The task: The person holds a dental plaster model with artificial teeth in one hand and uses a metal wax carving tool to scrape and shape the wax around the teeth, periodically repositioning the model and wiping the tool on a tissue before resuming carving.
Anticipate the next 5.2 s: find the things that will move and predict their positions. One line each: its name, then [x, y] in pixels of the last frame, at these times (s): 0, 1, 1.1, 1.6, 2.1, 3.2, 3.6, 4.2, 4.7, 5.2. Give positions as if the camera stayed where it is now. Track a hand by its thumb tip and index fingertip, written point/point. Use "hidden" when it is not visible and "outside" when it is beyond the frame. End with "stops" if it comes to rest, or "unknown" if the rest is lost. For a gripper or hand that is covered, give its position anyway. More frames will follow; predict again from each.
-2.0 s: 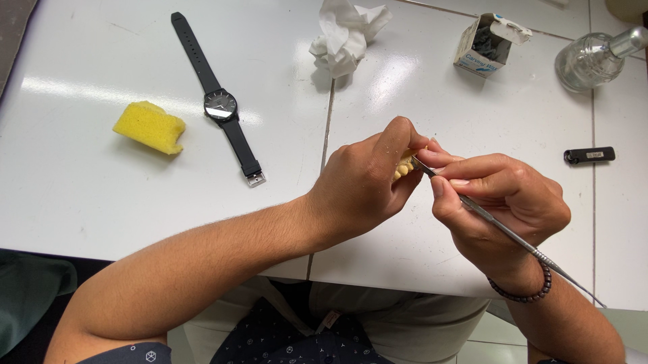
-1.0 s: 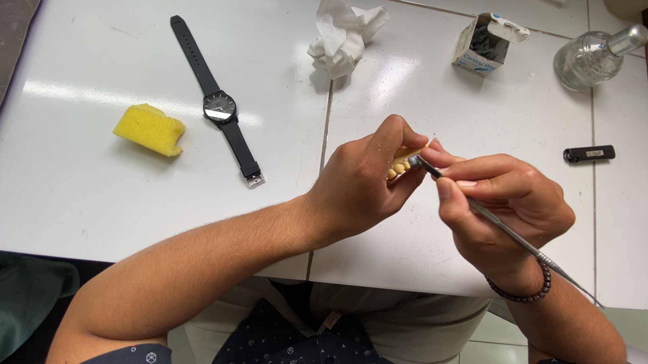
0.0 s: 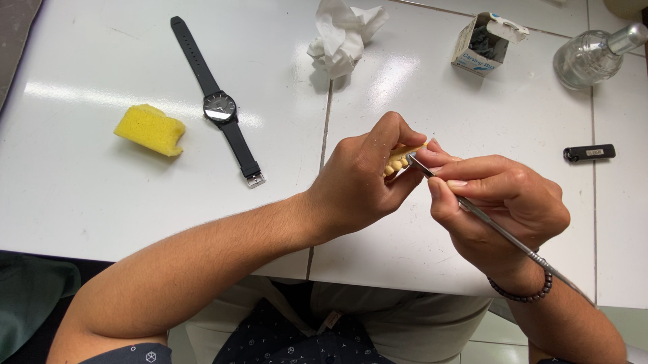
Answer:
metal wax carving tool: [501, 231] [573, 201] [575, 199] [565, 188] [523, 202] [504, 218] [504, 219] [502, 223] [502, 224] [498, 230]
left hand: [426, 167]/[413, 144] [444, 196]/[428, 164] [444, 191]/[425, 162] [417, 158]/[411, 143] [423, 158]/[409, 143] [428, 160]/[408, 144] [429, 162]/[408, 145] [434, 163]/[409, 151] [429, 163]/[407, 147] [428, 163]/[410, 145]
right hand: [429, 173]/[453, 180] [515, 147]/[532, 150] [519, 143]/[534, 138] [585, 145]/[489, 163] [445, 161]/[457, 149] [431, 164]/[450, 174] [432, 165]/[452, 174] [432, 167]/[452, 176] [432, 167]/[454, 178] [425, 170]/[444, 179]

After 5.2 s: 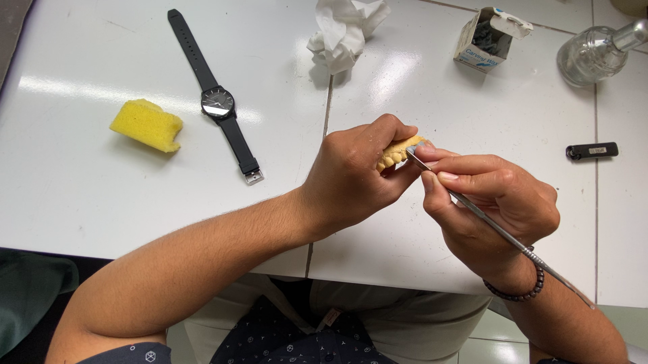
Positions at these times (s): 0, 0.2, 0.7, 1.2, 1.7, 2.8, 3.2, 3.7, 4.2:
yellow dental plaster model with blue wax teeth: [400, 152] [399, 153] [407, 158] [409, 158] [411, 158] [404, 170] [398, 162] [400, 172] [400, 173]
metal wax carving tool: [499, 229] [502, 226] [513, 234] [512, 239] [512, 239] [579, 200] [516, 228] [510, 243] [510, 253]
left hand: [429, 160]/[410, 142] [429, 162]/[410, 141] [423, 158]/[418, 128] [419, 150]/[420, 126] [418, 149]/[421, 127] [433, 174]/[424, 150] [430, 161]/[414, 137] [428, 170]/[418, 141] [429, 173]/[417, 144]
right hand: [426, 167]/[445, 177] [427, 170]/[447, 180] [434, 175]/[457, 185] [436, 174]/[456, 187] [435, 174]/[455, 184] [533, 156]/[518, 143] [432, 177]/[451, 170] [425, 182]/[449, 177] [425, 177]/[452, 189]

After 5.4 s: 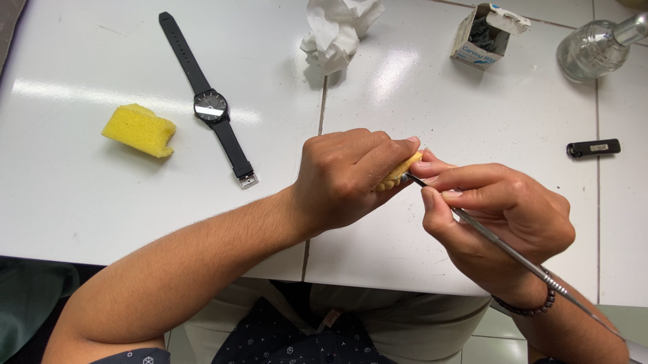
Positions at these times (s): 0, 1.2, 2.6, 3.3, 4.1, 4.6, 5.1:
yellow dental plaster model with blue wax teeth: [399, 173] [400, 171] [391, 135] [392, 138] stops
metal wax carving tool: [511, 253] [516, 245] [528, 167] [513, 200] [516, 200] [511, 200] [505, 200]
left hand: [425, 169]/[415, 145] [420, 163]/[412, 142] [410, 169]/[395, 96] [410, 164]/[400, 101] [417, 171]/[412, 102] [414, 168]/[409, 103] [414, 165]/[407, 102]
right hand: [422, 182]/[449, 190] [426, 179]/[446, 192] [440, 140]/[441, 128] [423, 150]/[437, 157] [431, 153]/[446, 160] [428, 152]/[442, 161] [423, 153]/[437, 160]

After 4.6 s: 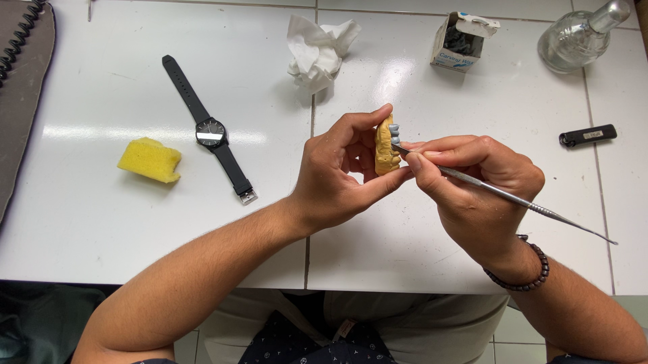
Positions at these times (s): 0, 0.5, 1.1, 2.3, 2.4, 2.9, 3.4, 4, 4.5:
metal wax carving tool: [503, 193] [497, 194] [506, 194] [508, 194] [505, 197] [504, 197] [565, 156] [501, 191] [501, 210]
left hand: [406, 171]/[394, 110] [406, 168]/[392, 110] [408, 170]/[397, 107] [409, 166]/[386, 107] [410, 167]/[385, 107] [408, 165]/[385, 106] [400, 170]/[411, 111] [399, 161]/[396, 106] [399, 165]/[398, 110]
right hand: [418, 154]/[432, 162] [413, 155]/[427, 161] [419, 156]/[433, 159] [422, 155]/[436, 163] [422, 155]/[437, 160] [418, 156]/[433, 160] [504, 118]/[477, 114] [420, 169]/[433, 157] [422, 161]/[440, 174]

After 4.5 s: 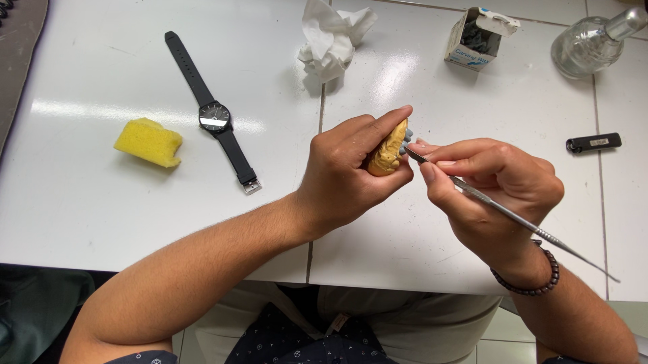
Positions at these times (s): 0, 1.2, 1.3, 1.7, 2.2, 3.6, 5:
metal wax carving tool: [509, 213] [498, 216] [506, 218] [501, 222] [501, 224] [541, 210] [505, 213]
left hand: [405, 163]/[410, 106] [409, 160]/[408, 105] [406, 161]/[411, 107] [411, 166]/[417, 112] [412, 165]/[417, 115] [410, 168]/[434, 132] [415, 163]/[414, 144]
right hand: [431, 160]/[448, 173] [422, 161]/[436, 174] [436, 166]/[448, 172] [423, 165]/[438, 177] [422, 170]/[437, 177] [465, 161]/[480, 165] [416, 172]/[431, 163]

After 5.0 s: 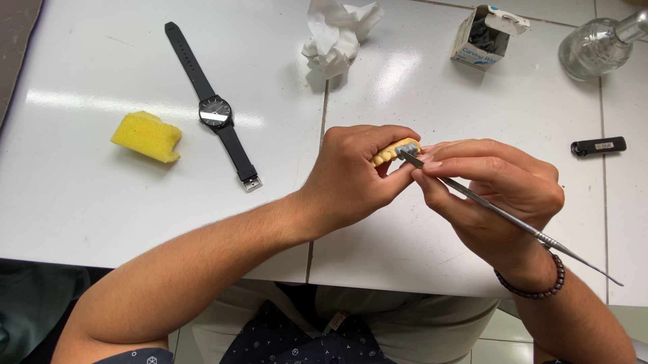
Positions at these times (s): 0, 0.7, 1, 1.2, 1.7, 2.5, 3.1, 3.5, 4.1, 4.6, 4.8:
metal wax carving tool: [509, 216] [499, 222] [498, 221] [497, 220] [493, 221] [492, 226] [492, 225] [485, 230] [500, 231] [492, 235] [490, 235]
right hand: [419, 172]/[435, 164] [420, 165]/[440, 175] [418, 165]/[438, 175] [419, 165]/[438, 175] [414, 169]/[432, 175] [414, 168]/[434, 178] [417, 171]/[438, 177] [412, 173]/[430, 176] [422, 174]/[445, 187] [413, 174]/[433, 184] [414, 175]/[430, 185]

